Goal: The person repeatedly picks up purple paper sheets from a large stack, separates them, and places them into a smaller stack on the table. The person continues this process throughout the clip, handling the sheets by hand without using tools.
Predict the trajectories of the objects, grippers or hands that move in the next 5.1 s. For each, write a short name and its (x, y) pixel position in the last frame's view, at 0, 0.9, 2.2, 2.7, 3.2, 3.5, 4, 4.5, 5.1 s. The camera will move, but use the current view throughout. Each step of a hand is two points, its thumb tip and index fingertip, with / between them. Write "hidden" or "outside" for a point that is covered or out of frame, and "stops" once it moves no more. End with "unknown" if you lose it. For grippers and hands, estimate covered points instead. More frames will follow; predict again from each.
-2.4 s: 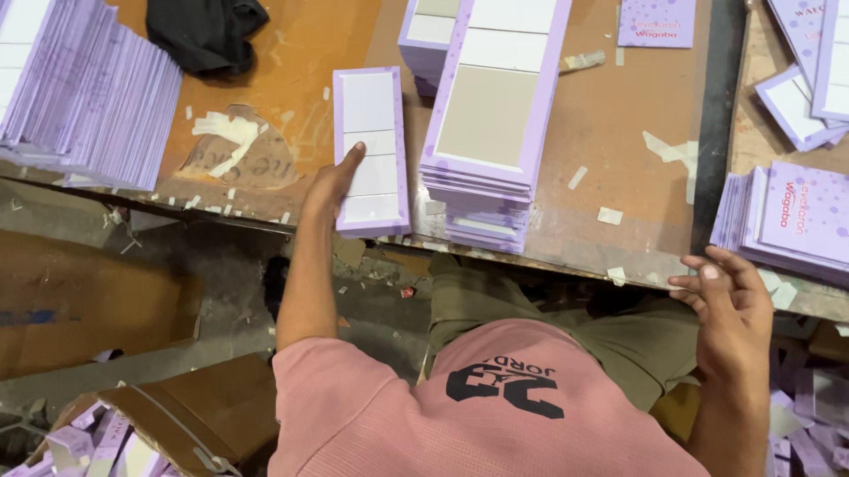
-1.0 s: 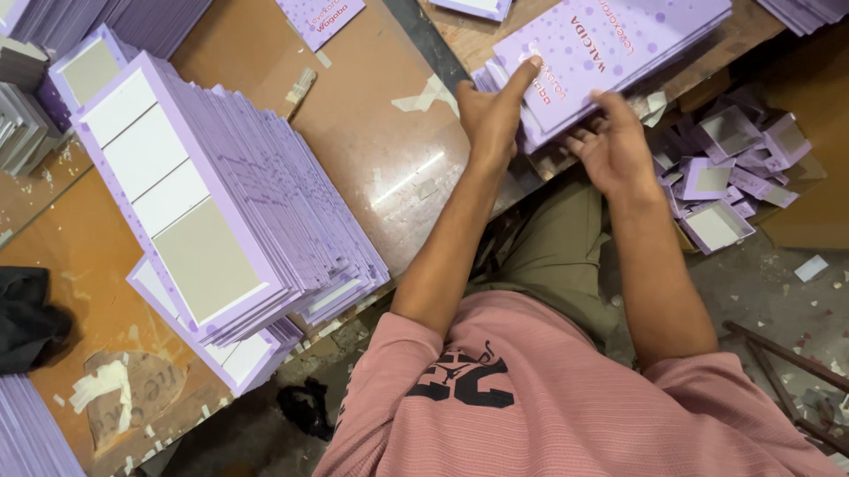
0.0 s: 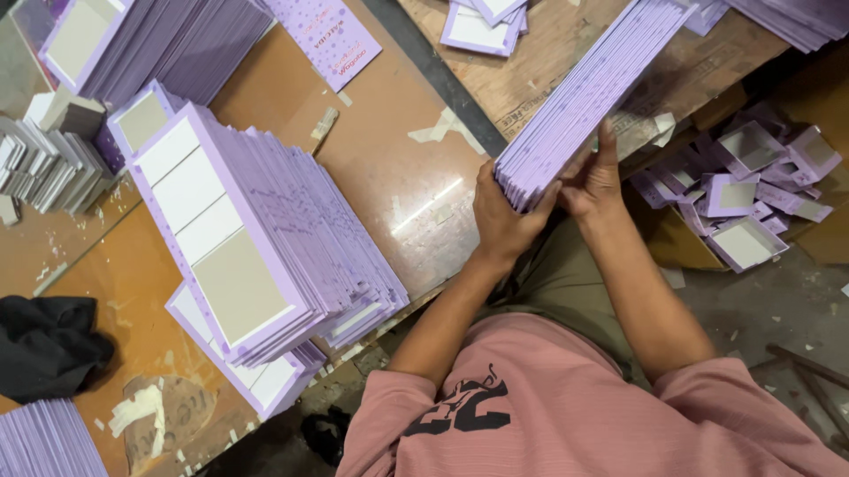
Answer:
bundle of purple sheets: (590, 99) (653, 73) (617, 114) (661, 227) (551, 166) (501, 171) (486, 189) (479, 187) (465, 181)
left hand: (559, 187)/(505, 156) (530, 177)/(469, 145) (582, 171)/(552, 100) (571, 217)/(575, 172) (525, 178)/(497, 148) (494, 181)/(467, 153) (508, 215)/(434, 170) (466, 207)/(447, 177) (454, 202)/(455, 187)
right hand: (608, 120)/(558, 111) (654, 98)/(663, 42) (603, 163)/(613, 121) (738, 173)/(652, 150) (590, 175)/(571, 134) (526, 169)/(522, 138) (485, 177)/(500, 153) (471, 189)/(498, 148) (448, 188)/(481, 141)

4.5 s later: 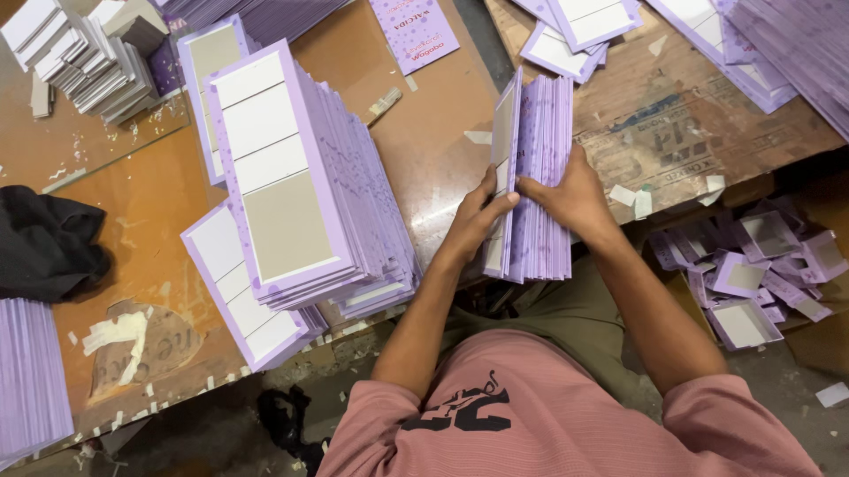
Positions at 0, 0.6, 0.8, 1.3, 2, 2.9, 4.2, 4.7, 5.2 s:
bundle of purple sheets: (533, 179) (522, 170) (524, 167) (520, 162) (497, 165) (525, 175) (569, 163) stops
left hand: (515, 195)/(497, 166) (502, 188)/(502, 177) (508, 182)/(487, 164) (495, 192)/(470, 164) (483, 193)/(444, 167) (480, 200)/(451, 158) (533, 197)/(514, 161) (535, 199)/(511, 160) (537, 189)/(505, 159)
right hand: (523, 180)/(557, 149) (502, 172)/(544, 138) (503, 170)/(545, 135) (499, 167)/(538, 129) (472, 174)/(516, 127) (514, 180)/(544, 132) (538, 182)/(587, 124) (546, 180)/(587, 127) (547, 178)/(586, 129)

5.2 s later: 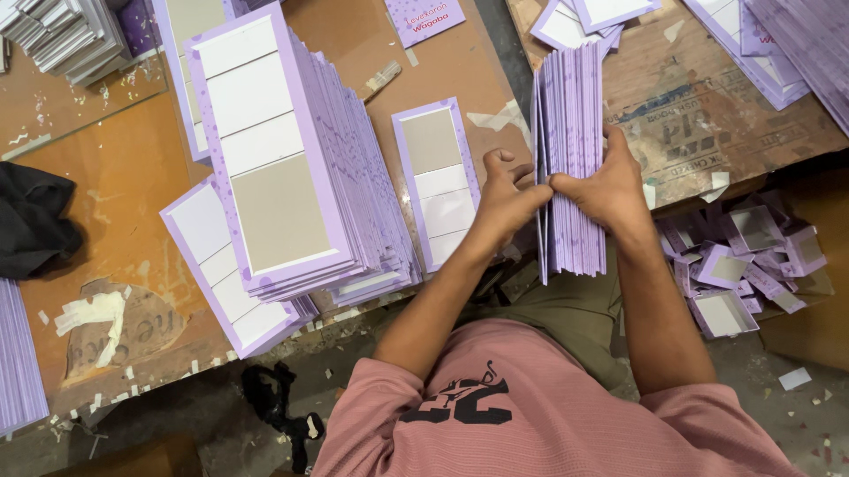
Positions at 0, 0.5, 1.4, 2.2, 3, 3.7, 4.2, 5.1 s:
purple sheet with white and grey panels: (541, 176) (500, 195) (469, 144) (459, 134) (424, 185) (424, 185) hidden hidden
purple sheet with white and grey panels: hidden hidden hidden hidden hidden (476, 206) (408, 203) (408, 203)
left hand: (545, 188)/(511, 153) (488, 207)/(461, 166) (450, 151)/(442, 133) (467, 237)/(468, 228) (537, 230)/(515, 209) (509, 210)/(495, 188) (522, 191)/(491, 150) (532, 187)/(496, 152)
right hand: (556, 177)/(599, 127) (565, 177)/(602, 133) (549, 191)/(617, 116) (554, 186)/(624, 112) (542, 187)/(594, 120) (539, 189)/(577, 127) (544, 176)/(581, 119) (545, 179)/(581, 127)

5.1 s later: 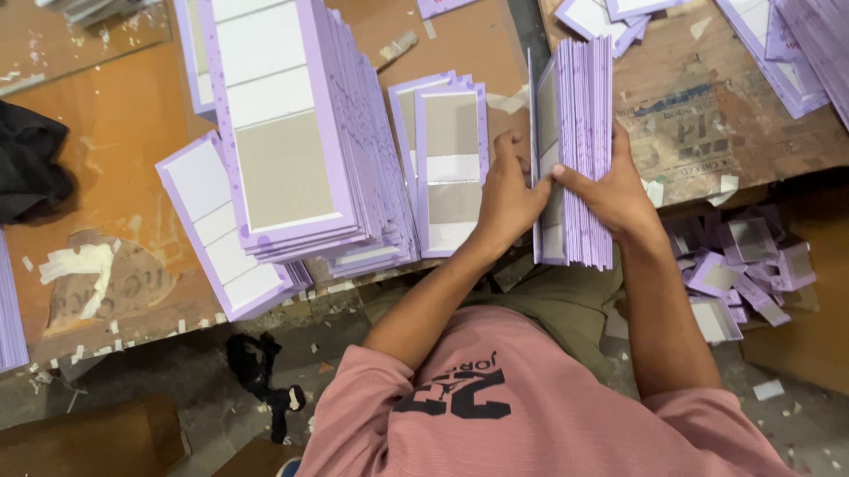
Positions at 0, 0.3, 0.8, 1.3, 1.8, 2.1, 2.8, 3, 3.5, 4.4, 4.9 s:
purple sheet with white and grey panels: (535, 156) (498, 170) (545, 100) (462, 150) (437, 169) (437, 169) (437, 169) hidden hidden hidden hidden
purple sheet with white and grey panels: hidden hidden hidden hidden hidden hidden (444, 119) (422, 184) (441, 177) stops
purple sheet with white and grey panels: hidden hidden hidden hidden hidden hidden hidden hidden hidden (544, 151) (520, 159)
left hand: (547, 177)/(513, 137) (484, 173)/(473, 149) (487, 155)/(496, 113) (508, 158)/(503, 161) (562, 186)/(542, 148) (562, 192)/(539, 149) (489, 186)/(460, 128) (487, 181)/(447, 126) (561, 191)/(522, 139) (557, 189)/(524, 146) (529, 191)/(506, 159)

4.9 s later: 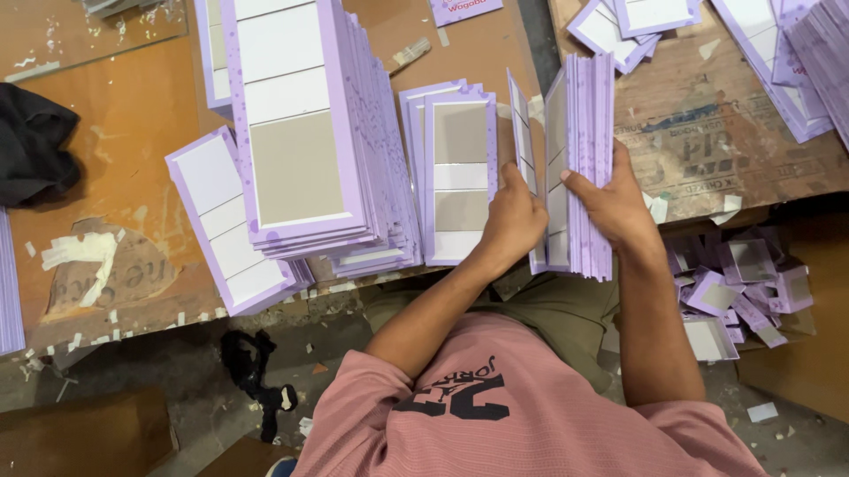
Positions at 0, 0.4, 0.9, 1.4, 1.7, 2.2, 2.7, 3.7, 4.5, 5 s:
purple sheet with white and grey panels: (525, 166) (481, 169) (529, 179) (559, 114) (498, 176) (471, 177) (471, 176) (471, 176) hidden hidden
purple sheet with white and grey panels: hidden hidden hidden hidden hidden hidden hidden (551, 172) (456, 182) (456, 182)
left hand: (534, 197)/(512, 165) (473, 212)/(456, 172) (519, 223)/(509, 176) (485, 187)/(489, 148) (520, 190)/(518, 191) (514, 165)/(520, 156) (565, 216)/(549, 169) (567, 195)/(542, 163) (553, 183)/(511, 138) (568, 195)/(534, 152)
right hand: (566, 175)/(596, 139) (568, 176)/(600, 141) (560, 191)/(603, 139) (566, 189)/(604, 138) (575, 187)/(610, 138) (573, 191)/(605, 140) (567, 174)/(597, 139) (562, 176)/(596, 141) (572, 170)/(599, 144) (579, 170)/(604, 144)

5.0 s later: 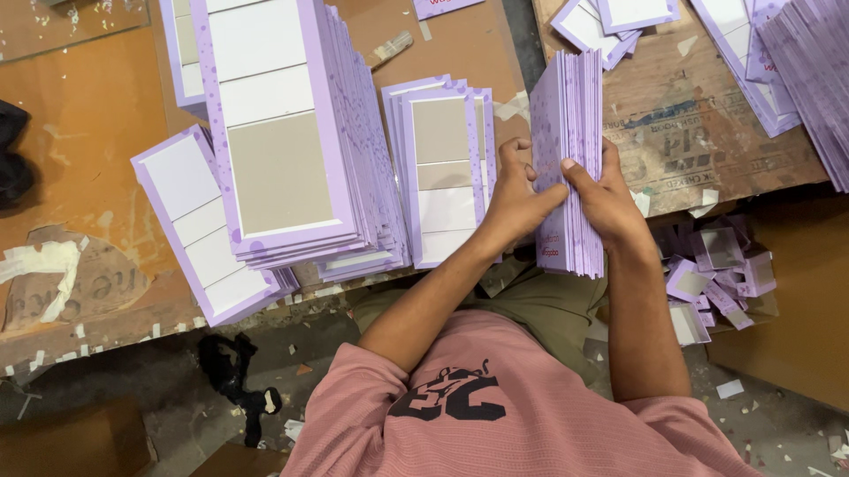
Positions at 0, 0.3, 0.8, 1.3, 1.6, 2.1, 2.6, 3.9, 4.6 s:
purple sheet with white and grey panels: hidden hidden hidden hidden (541, 164) (541, 174) (529, 170) (444, 177) (444, 177)
purple sheet with white and grey panels: hidden hidden hidden hidden hidden hidden hidden (540, 165) (522, 171)
left hand: (559, 189)/(523, 145) (567, 183)/(532, 146) (572, 176)/(541, 150) (568, 184)/(529, 141) (560, 186)/(551, 132) (549, 172)/(554, 119) (530, 145)/(515, 108) (553, 161)/(519, 115) (523, 129)/(510, 110)
right hand: (569, 162)/(592, 135) (567, 163)/(592, 135) (566, 165)/(588, 138) (566, 167)/(587, 136) (562, 173)/(595, 134) (557, 216)/(599, 136) (550, 200)/(591, 138) (552, 201)/(586, 141) (540, 201)/(587, 142)

